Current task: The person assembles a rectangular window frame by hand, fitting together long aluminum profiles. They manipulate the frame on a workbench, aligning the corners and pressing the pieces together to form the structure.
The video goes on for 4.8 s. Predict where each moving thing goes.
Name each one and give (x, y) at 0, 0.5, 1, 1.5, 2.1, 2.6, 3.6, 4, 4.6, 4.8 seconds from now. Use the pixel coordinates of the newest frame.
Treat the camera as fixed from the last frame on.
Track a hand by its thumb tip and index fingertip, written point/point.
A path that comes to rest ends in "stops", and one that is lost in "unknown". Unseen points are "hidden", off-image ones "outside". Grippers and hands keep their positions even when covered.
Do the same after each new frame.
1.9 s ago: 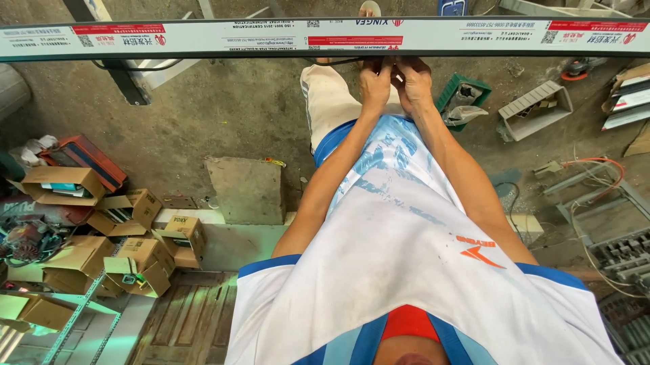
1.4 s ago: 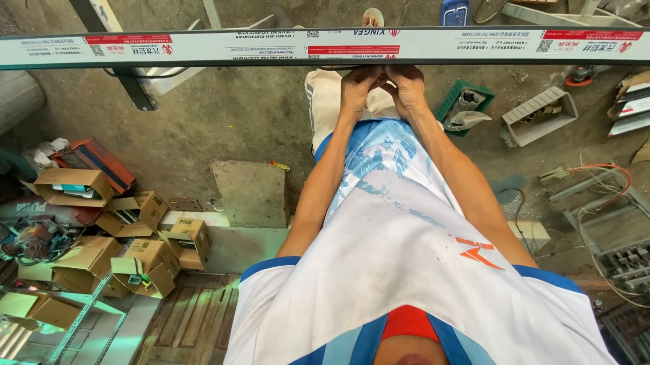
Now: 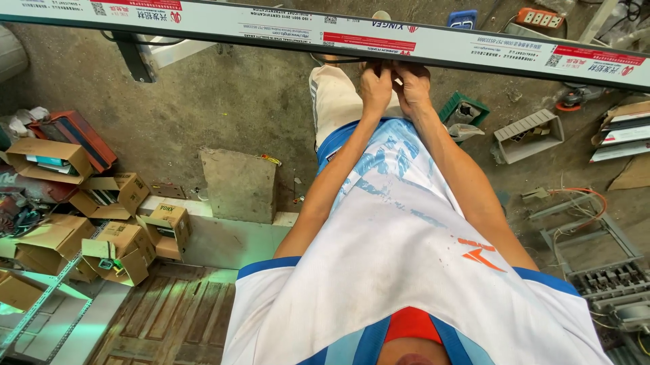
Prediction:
black rubber seal strip: (345, 62) (347, 60) (338, 60) (336, 59) (334, 58) (322, 54) (298, 46) (298, 47) (293, 48) (292, 48)
left hand: (387, 61)/(384, 65) (382, 57)/(384, 57) (381, 56)/(382, 58) (377, 55)/(380, 57) (371, 52)/(375, 56) (355, 32)/(353, 36) (327, 48)/(329, 52) (334, 44)/(331, 45) (321, 49)/(325, 60) (319, 50)/(322, 56)
right hand: (392, 62)/(396, 61) (389, 60)/(389, 60) (385, 56)/(385, 55) (381, 55)/(380, 56) (375, 53)/(375, 57) (371, 51)/(380, 56) (350, 46)/(353, 49) (339, 44)/(340, 49) (334, 47)/(334, 51) (332, 47)/(333, 51)

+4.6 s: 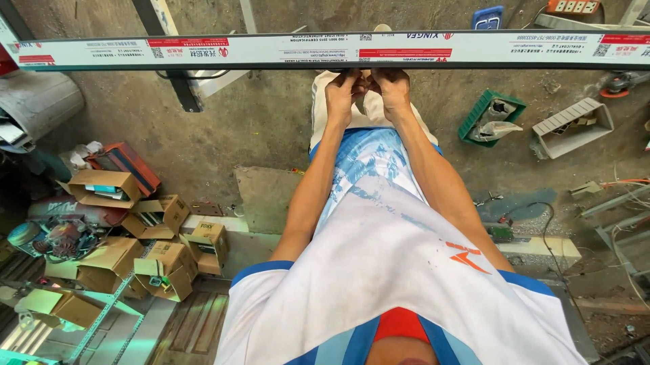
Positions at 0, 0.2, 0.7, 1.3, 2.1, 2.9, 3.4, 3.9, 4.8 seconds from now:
black rubber seal strip: (333, 70) (332, 70) (319, 71) (304, 70) (291, 78) (290, 70) (290, 70) (288, 74) (258, 74)
left hand: (359, 68)/(362, 77) (357, 69)/(360, 75) (355, 66)/(358, 77) (342, 67)/(346, 78) (331, 71)/(329, 69) (329, 67)/(321, 66) (332, 69)/(321, 67) (326, 68)/(324, 69) (316, 69)/(315, 70)
right hand: (371, 65)/(371, 69) (370, 65)/(370, 69) (362, 66)/(363, 68) (355, 67)/(357, 69) (349, 64)/(350, 76) (347, 65)/(345, 70) (340, 68)/(343, 70) (332, 66)/(338, 74) (321, 66)/(325, 66)

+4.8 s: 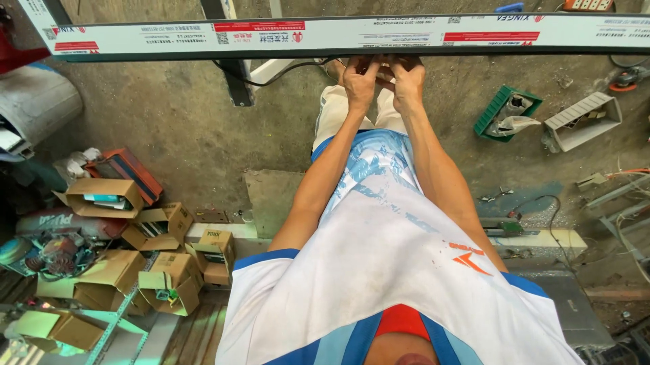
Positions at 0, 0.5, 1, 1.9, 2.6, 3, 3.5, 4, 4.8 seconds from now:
black rubber seal strip: (315, 64) (298, 62) (302, 65) (296, 62) (296, 73) (255, 73) (243, 69) (237, 68) (198, 66)
left hand: (378, 58)/(374, 59) (366, 59)/(365, 61) (366, 62)/(365, 62) (354, 60)/(354, 55) (274, 69)/(280, 67) (184, 83)/(189, 79) (160, 81)/(163, 78) (151, 76)/(158, 74) (134, 71)/(140, 70)
right hand: (388, 53)/(388, 54) (375, 56)/(380, 56) (379, 57)/(376, 59) (368, 56)/(367, 56) (373, 53)/(369, 61) (366, 53)/(364, 57) (356, 51)/(355, 49) (350, 52)/(352, 47) (338, 50)/(340, 45)

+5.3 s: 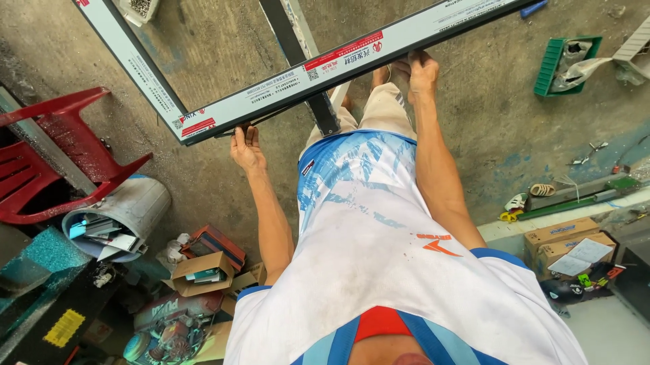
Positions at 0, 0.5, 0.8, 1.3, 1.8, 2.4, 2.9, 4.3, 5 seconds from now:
black rubber seal strip: (286, 107) (283, 112) (285, 112) (282, 112) (283, 114) (277, 116) (276, 117) (281, 118) (273, 114)
left hand: (238, 130)/(242, 129) (240, 131)/(242, 129) (241, 130)/(243, 128) (242, 131)/(244, 127) (243, 130)/(244, 127) (242, 130)/(244, 128) (243, 130)/(244, 126) (245, 123)/(243, 123) (228, 128)/(227, 128)
right hand: (409, 51)/(403, 49) (397, 57)/(397, 54) (394, 57)/(390, 57) (387, 61)/(387, 58) (381, 62)/(379, 62) (373, 69)/(375, 64) (368, 68)/(370, 64) (358, 84)/(361, 82) (357, 73)/(354, 74)

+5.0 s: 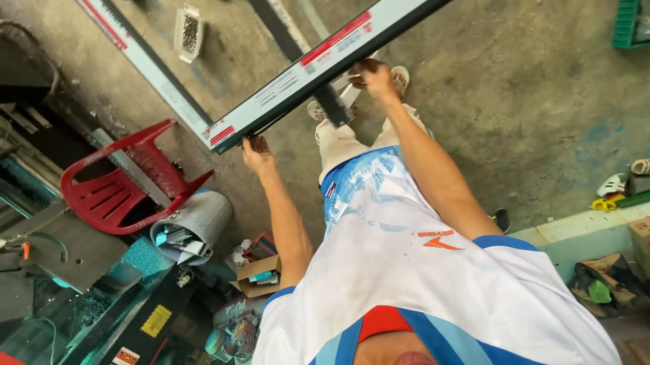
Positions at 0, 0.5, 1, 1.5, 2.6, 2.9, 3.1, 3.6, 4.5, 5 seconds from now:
black rubber seal strip: (279, 120) (261, 129) (260, 132) (271, 129) (298, 107) (304, 103) (304, 102) (302, 104) (297, 110) (294, 112)
left hand: (244, 139)/(245, 140) (216, 155)/(219, 156) (213, 155)/(220, 159) (213, 165)/(220, 164) (332, 89)/(329, 90) (330, 85)/(331, 88) (329, 86)/(330, 89) (323, 87)/(326, 96) (282, 125)/(280, 126) (280, 126)/(280, 128)
right hand: (354, 64)/(352, 66) (356, 65)/(355, 65) (357, 67)/(355, 67) (351, 68)/(350, 69) (351, 69)/(349, 75) (349, 75)/(350, 77) (344, 74)/(342, 78) (347, 73)/(346, 79) (340, 78)/(341, 74) (350, 72)/(350, 73)

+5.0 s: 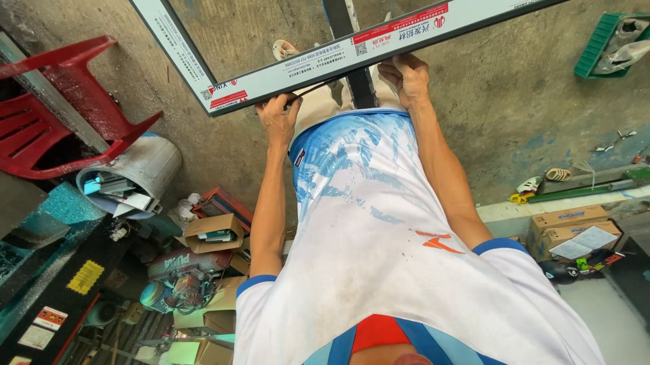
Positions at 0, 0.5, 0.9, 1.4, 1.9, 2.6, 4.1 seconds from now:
black rubber seal strip: (317, 86) (317, 90) (317, 87) (340, 81) (340, 80) hidden hidden
left hand: (298, 99)/(296, 100) (297, 100)/(294, 101) (294, 98)/(293, 97) (388, 62)/(381, 66) (388, 63)/(381, 72) (391, 71)/(386, 63) (402, 50)/(411, 50)
right hand: (393, 57)/(389, 57) (407, 58)/(400, 54) (398, 54)/(393, 55) (400, 54)/(391, 59) (396, 56)/(389, 58) (405, 56)/(404, 54) (424, 41)/outside

